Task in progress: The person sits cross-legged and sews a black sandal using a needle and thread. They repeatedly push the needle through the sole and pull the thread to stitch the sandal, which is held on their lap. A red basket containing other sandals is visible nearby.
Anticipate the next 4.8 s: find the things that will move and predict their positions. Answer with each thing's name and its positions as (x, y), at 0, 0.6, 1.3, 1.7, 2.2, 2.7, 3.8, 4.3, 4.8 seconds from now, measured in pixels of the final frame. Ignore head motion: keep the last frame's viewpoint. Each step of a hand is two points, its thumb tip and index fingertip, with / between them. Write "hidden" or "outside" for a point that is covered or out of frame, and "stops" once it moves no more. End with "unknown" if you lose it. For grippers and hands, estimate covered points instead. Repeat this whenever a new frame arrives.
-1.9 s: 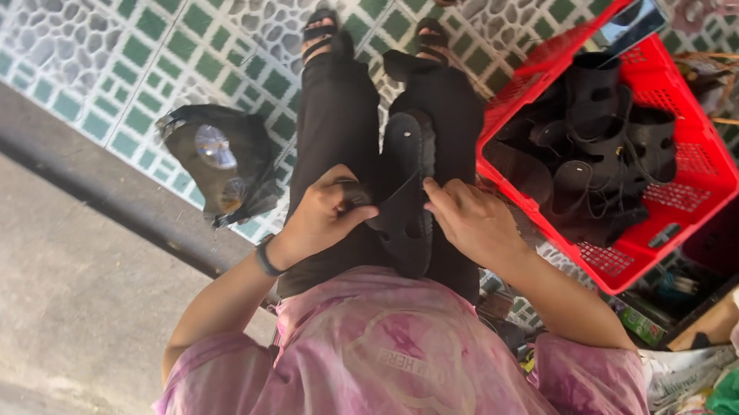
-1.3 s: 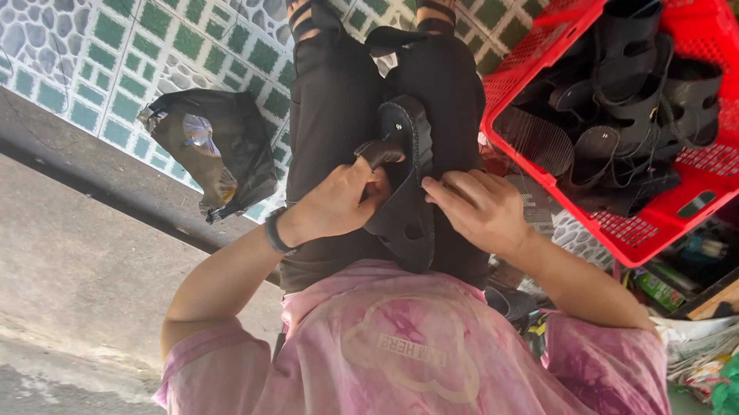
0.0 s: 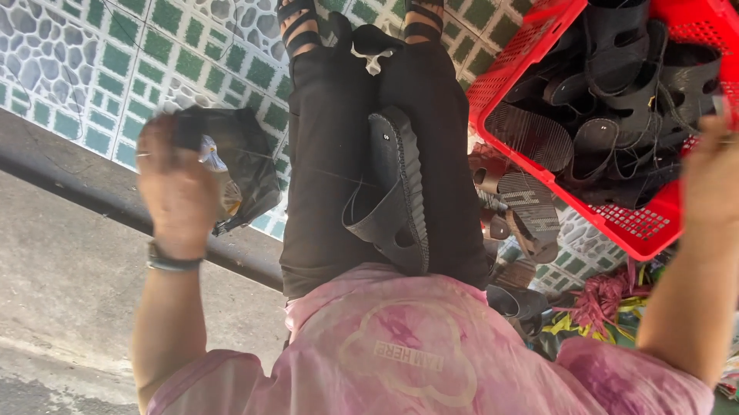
black sandal: (395, 194) (392, 189) (404, 194) (401, 196) (400, 197) (397, 203) (395, 196) (401, 197) (371, 218)
sewing awl needle: (718, 113) (435, 204) hidden hidden hidden (430, 178) (428, 191) (445, 185) (461, 179)
black thread: (346, 180) (361, 162) (385, 149) (309, 158) (307, 160) hidden (349, 181) hidden hidden
left hand: (189, 131)/(191, 113) (333, 101)/(361, 128) (399, 190)/(402, 156) (390, 198)/(392, 157) (387, 199)/(392, 162) (372, 187)/(387, 171) (304, 162)/(319, 134) (428, 205)/(404, 160) (377, 194)/(399, 197)
right hand: (716, 116)/(705, 124) (428, 177)/(398, 163) (438, 195)/(418, 181) (435, 196)/(410, 184) (452, 192)/(420, 182) (426, 189)/(429, 180) (455, 196)/(429, 186) (441, 183)/(422, 172) (446, 181)/(449, 164)

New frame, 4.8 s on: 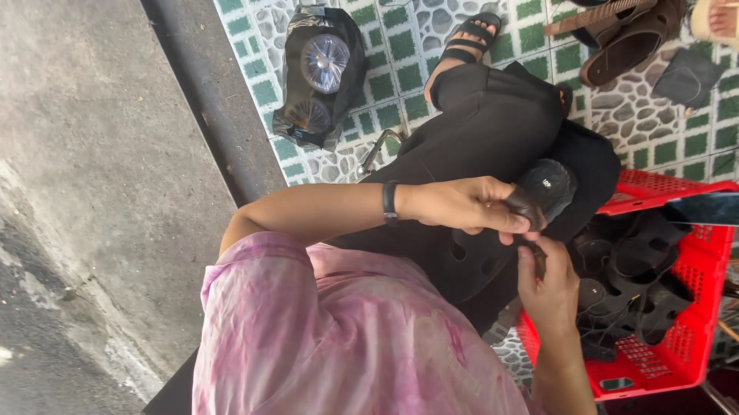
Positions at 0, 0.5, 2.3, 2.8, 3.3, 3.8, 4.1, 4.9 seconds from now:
black sandal: (499, 236) (508, 233) (485, 217) (483, 214) (469, 218) (492, 213) stops
sewing awl needle: (536, 256) hidden (524, 246) (526, 242) (515, 239) (544, 268) (537, 261) (545, 247)
plastic drink cup with straw: (324, 62) (324, 62) (324, 62) (309, 68) (285, 76) outside outside outside
left hand: (534, 224)/(534, 237) (501, 219)/(522, 199) unknown
right hand: (521, 249)/(535, 239) (543, 272)/(537, 239) (519, 243)/(520, 274) (520, 237)/(520, 266) (505, 240)/(502, 254) (534, 250)/(532, 249) (524, 248)/(542, 236) (540, 239)/(543, 239)

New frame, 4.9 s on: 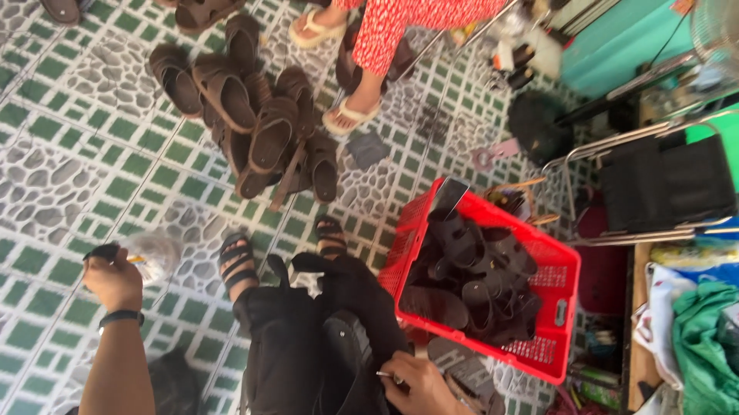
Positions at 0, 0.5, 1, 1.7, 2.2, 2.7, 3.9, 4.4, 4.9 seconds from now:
black sandal: (352, 369) (352, 369) (352, 369) (357, 391) (357, 395) (359, 405) (361, 390) (369, 386) (402, 379)
sewing awl needle: (390, 377) (395, 377) (403, 395) (593, 335) (406, 395) (401, 406) hidden hidden (431, 396)
black thread: hidden hidden hidden hidden hidden hidden (277, 381) (271, 384) (272, 409)
left hand: (121, 247)/(113, 256) (139, 235)/(133, 240) (183, 237)/(158, 229) (364, 394)/(359, 359) (360, 409)/(328, 385) (321, 394)/(351, 397) (372, 411)/(354, 372) outside/(359, 379) outside
right hand: (383, 375)/(383, 376) (388, 377)/(386, 378) (386, 400)/(387, 405) (578, 332)/(582, 325) (389, 402)/(382, 374) (389, 379)/(378, 374) (397, 371)/(368, 372) (390, 388)/(383, 376) (411, 387)/(411, 377)

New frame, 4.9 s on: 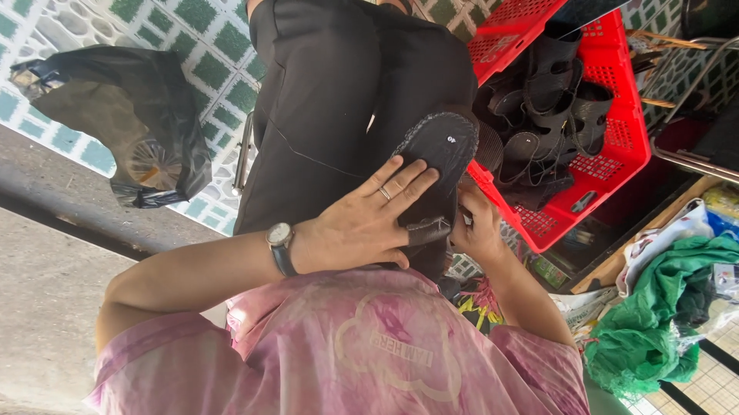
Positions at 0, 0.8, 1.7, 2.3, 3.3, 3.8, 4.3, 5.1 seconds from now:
black sandal: (430, 190) (439, 178) (446, 183) (441, 178) (408, 185) (401, 187) (407, 181) (404, 186)
sewing awl needle: (465, 217) (463, 182) hidden hidden hidden hidden (423, 234) (448, 207)
black thread: (303, 156) (303, 156) (303, 156) (303, 156) (297, 161) (278, 164) (304, 164) (349, 163)
left hand: (406, 260)/(441, 223) (436, 235)/(449, 143) (449, 238)/(454, 148) (433, 241)/(447, 144) (403, 194)/(392, 185) (374, 187)/(378, 179) (354, 159)/(351, 183) (350, 177)/(347, 200)
right hand: (446, 200)/(453, 191) (468, 204)/(454, 184) (457, 197)/(459, 183) (456, 199)/(447, 185) (440, 197)/(437, 182) (438, 191)/(426, 179) (430, 240)/(411, 234) (429, 205)/(424, 202)

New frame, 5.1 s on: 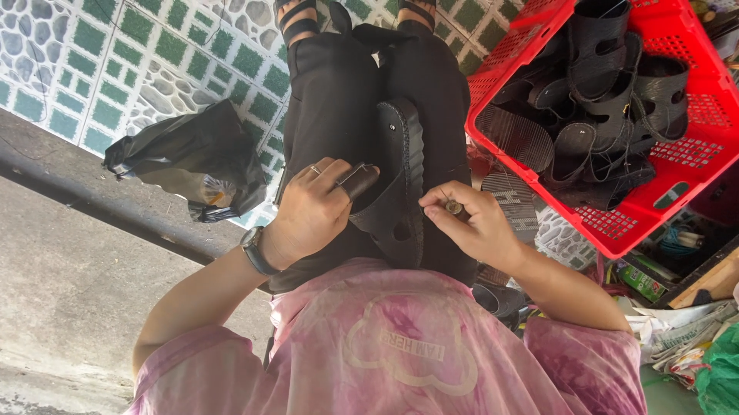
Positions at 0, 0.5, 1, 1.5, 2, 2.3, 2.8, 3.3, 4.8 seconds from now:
sewing awl needle: (448, 205) (430, 200) (706, 144) (428, 203) (438, 196) (443, 192) (452, 185) (454, 205) (457, 171)
black thread: (352, 171) (355, 173) (342, 158) (373, 160) (377, 152) (375, 160) (296, 168) (342, 164) (318, 139)
left hand: (344, 182)/(344, 204) (344, 181)/(343, 203) (190, 97)/(182, 61) (340, 89)/(370, 121) (392, 183)/(397, 150) (392, 187)/(384, 159) (383, 191)/(379, 179) (321, 179)/(368, 155) (393, 185)/(396, 151)
right hand: (429, 205)/(423, 201) (440, 182)/(428, 179) (691, 117)/(732, 98) (435, 173)/(404, 154) (451, 183)/(415, 173) (431, 183)/(419, 178) (445, 191)/(417, 174) (429, 196)/(431, 186) (454, 173)/(418, 167)

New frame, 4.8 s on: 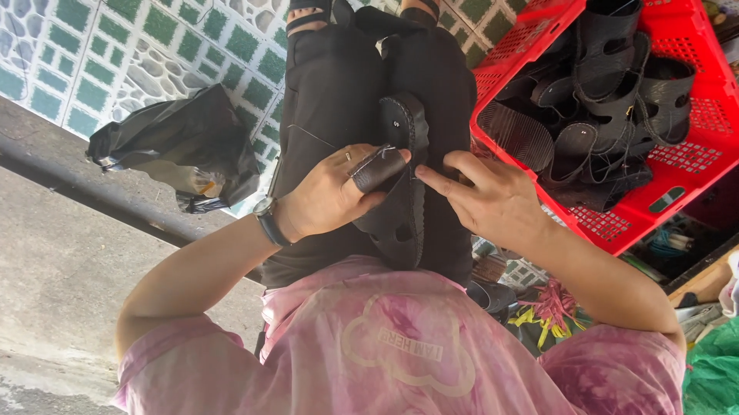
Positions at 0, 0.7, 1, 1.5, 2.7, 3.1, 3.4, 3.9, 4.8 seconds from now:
sewing awl needle: (455, 176) hidden hidden hidden hidden (485, 200) (433, 200) (465, 175) (469, 180)
black thread: (312, 136) (307, 142) (368, 155) (453, 174) (461, 173) (441, 174) (409, 174) (332, 133) hidden
left hand: (388, 188)/(393, 154) (409, 174)/(395, 157) (397, 176)/(401, 175) (415, 195)/(426, 152) (368, 153)/(368, 157) (374, 184)/(357, 169) (384, 161)/(401, 173) (391, 182)/(384, 136) (388, 183)/(391, 163)
right hand: (451, 178)/(415, 171) (436, 185)/(423, 171) (437, 190)/(437, 171) (513, 185)/(475, 164) (573, 177)/(571, 170) (450, 201)/(456, 151) (465, 165)/(411, 154) (453, 176)/(423, 169) (460, 184)/(429, 162)

